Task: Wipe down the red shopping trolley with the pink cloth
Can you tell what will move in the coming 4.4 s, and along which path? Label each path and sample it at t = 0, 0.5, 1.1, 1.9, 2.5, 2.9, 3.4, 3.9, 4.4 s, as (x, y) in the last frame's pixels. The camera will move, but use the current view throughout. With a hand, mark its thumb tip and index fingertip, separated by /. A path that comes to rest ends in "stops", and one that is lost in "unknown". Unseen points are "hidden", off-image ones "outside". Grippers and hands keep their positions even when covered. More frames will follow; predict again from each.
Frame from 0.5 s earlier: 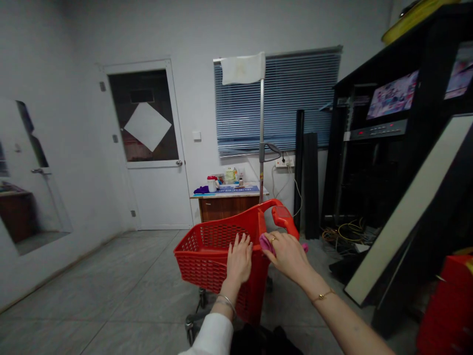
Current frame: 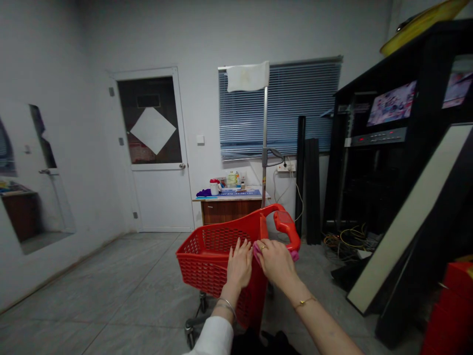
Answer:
red shopping trolley: (228, 260) (228, 262) (227, 262) (231, 259) (243, 266) (249, 268) (249, 267) (251, 265) (253, 262)
pink cloth: (258, 251) (266, 250) (282, 247) (254, 234) (247, 238) (243, 242) (237, 245) (244, 244) (259, 240)
left hand: (250, 251)/(252, 243) (254, 252)/(254, 243) (254, 253)/(254, 244) (244, 250)/(243, 239) (229, 250)/(233, 244) (224, 242)/(226, 237) (227, 241)/(229, 235) (228, 241)/(231, 233) (237, 237)/(241, 231)
right hand: (260, 251)/(258, 244) (269, 248)/(266, 241) (282, 244)/(277, 241) (255, 229)/(251, 226) (247, 239)/(248, 235) (248, 243)/(244, 236) (241, 243)/(236, 238) (249, 238)/(245, 237) (261, 234)/(256, 230)

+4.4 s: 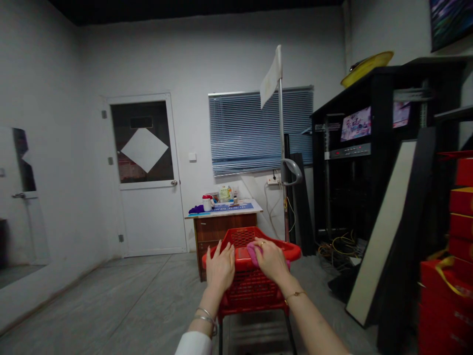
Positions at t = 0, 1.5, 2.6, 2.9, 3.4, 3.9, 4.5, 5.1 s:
pink cloth: (253, 253) (262, 251) (238, 256) (266, 251) (263, 249) (266, 250) (258, 250) (245, 254)
right hand: (255, 247)/(250, 244) (265, 246)/(260, 245) (244, 249)/(239, 248) (270, 245)/(266, 245) (267, 244)/(264, 244) (271, 243)/(270, 245) (262, 244)/(258, 245) (250, 248)/(247, 246)

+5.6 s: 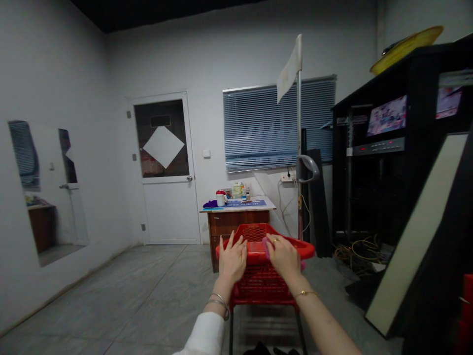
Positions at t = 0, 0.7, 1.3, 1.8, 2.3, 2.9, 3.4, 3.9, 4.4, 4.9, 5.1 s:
red shopping trolley: (261, 272) (261, 273) (262, 270) (263, 270) (263, 271) (262, 270) (261, 269) (255, 270) (261, 274) (265, 277) (271, 272)
pink cloth: (266, 247) (258, 251) (277, 246) (282, 246) (283, 246) (280, 245) (281, 246) (284, 247) (266, 269) (286, 253) (281, 252)
right hand: (269, 241)/(267, 237) (263, 246)/(259, 242) (281, 241)/(277, 240) (284, 240)/(281, 240) (286, 240)/(282, 240) (282, 240)/(280, 239) (284, 241)/(281, 239) (289, 240)/(286, 241) (271, 261)/(267, 262) (296, 245)/(292, 240) (277, 251)/(282, 238)

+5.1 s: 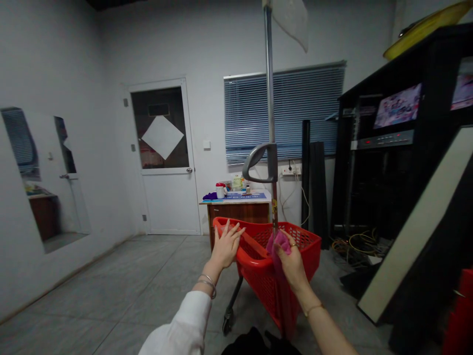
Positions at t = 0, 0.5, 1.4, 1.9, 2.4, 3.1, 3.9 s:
red shopping trolley: (268, 263) (296, 270) (305, 282) (301, 276) stops
pink cloth: (278, 245) (256, 244) (245, 233) (242, 217) (246, 207) (250, 223) (248, 195)
left hand: (238, 237)/(245, 228) (242, 245)/(241, 234) (238, 245)/(236, 232) (236, 251)/(233, 234) (239, 254)/(237, 237) stops
right hand: (274, 243)/(280, 230) (250, 247)/(268, 229) (243, 237)/(252, 219) (240, 226)/(248, 207) (243, 220)/(253, 200) (247, 230)/(252, 214) (245, 210)/(253, 192)

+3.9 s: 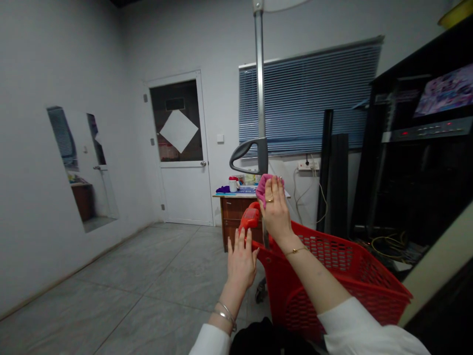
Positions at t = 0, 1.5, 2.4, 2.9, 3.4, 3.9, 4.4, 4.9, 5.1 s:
pink cloth: (265, 187) (266, 211) (265, 198) (266, 193) (265, 204) (266, 208) (266, 210) (265, 209) (265, 216)
right hand: (260, 203)/(270, 185) (261, 223)/(270, 207) (262, 214)/(270, 196) (262, 210)/(270, 192) (261, 217)/(271, 200) (261, 220)/(271, 204) (261, 224)/(273, 207) (260, 222)/(272, 205) (261, 227)/(272, 210)

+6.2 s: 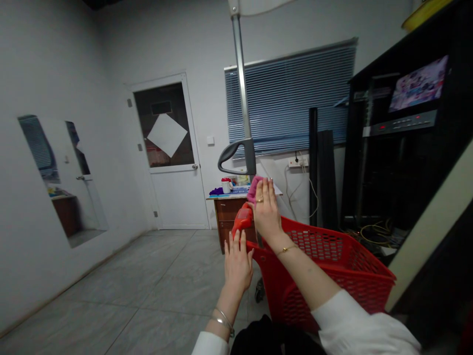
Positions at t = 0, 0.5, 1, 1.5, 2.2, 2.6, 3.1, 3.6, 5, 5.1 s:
red shopping trolley: (307, 268) (307, 267) (307, 266) (310, 265) (307, 264) (306, 263) (305, 263) (295, 266) (286, 268) (286, 268)
pink cloth: (255, 188) (255, 196) (255, 199) (266, 246) (285, 254) (268, 248) (289, 256) (295, 268) (265, 258) (280, 268)
left hand: (248, 249)/(244, 232) (248, 248)/(245, 230) (248, 248)/(245, 231) (249, 248)/(245, 231) (244, 245)/(242, 230) (242, 245)/(240, 229) (277, 257)/(276, 241) (260, 249)/(260, 236) (255, 248)/(252, 236) (254, 248)/(251, 236)
right hand: (250, 204)/(260, 183) (253, 209)/(260, 191) (252, 214)/(262, 194) (266, 256)/(264, 238) (288, 254)/(284, 250) (273, 250)/(269, 242) (288, 257)/(287, 251) (300, 271)/(295, 261) (268, 260)/(264, 253) (285, 268)/(280, 261)

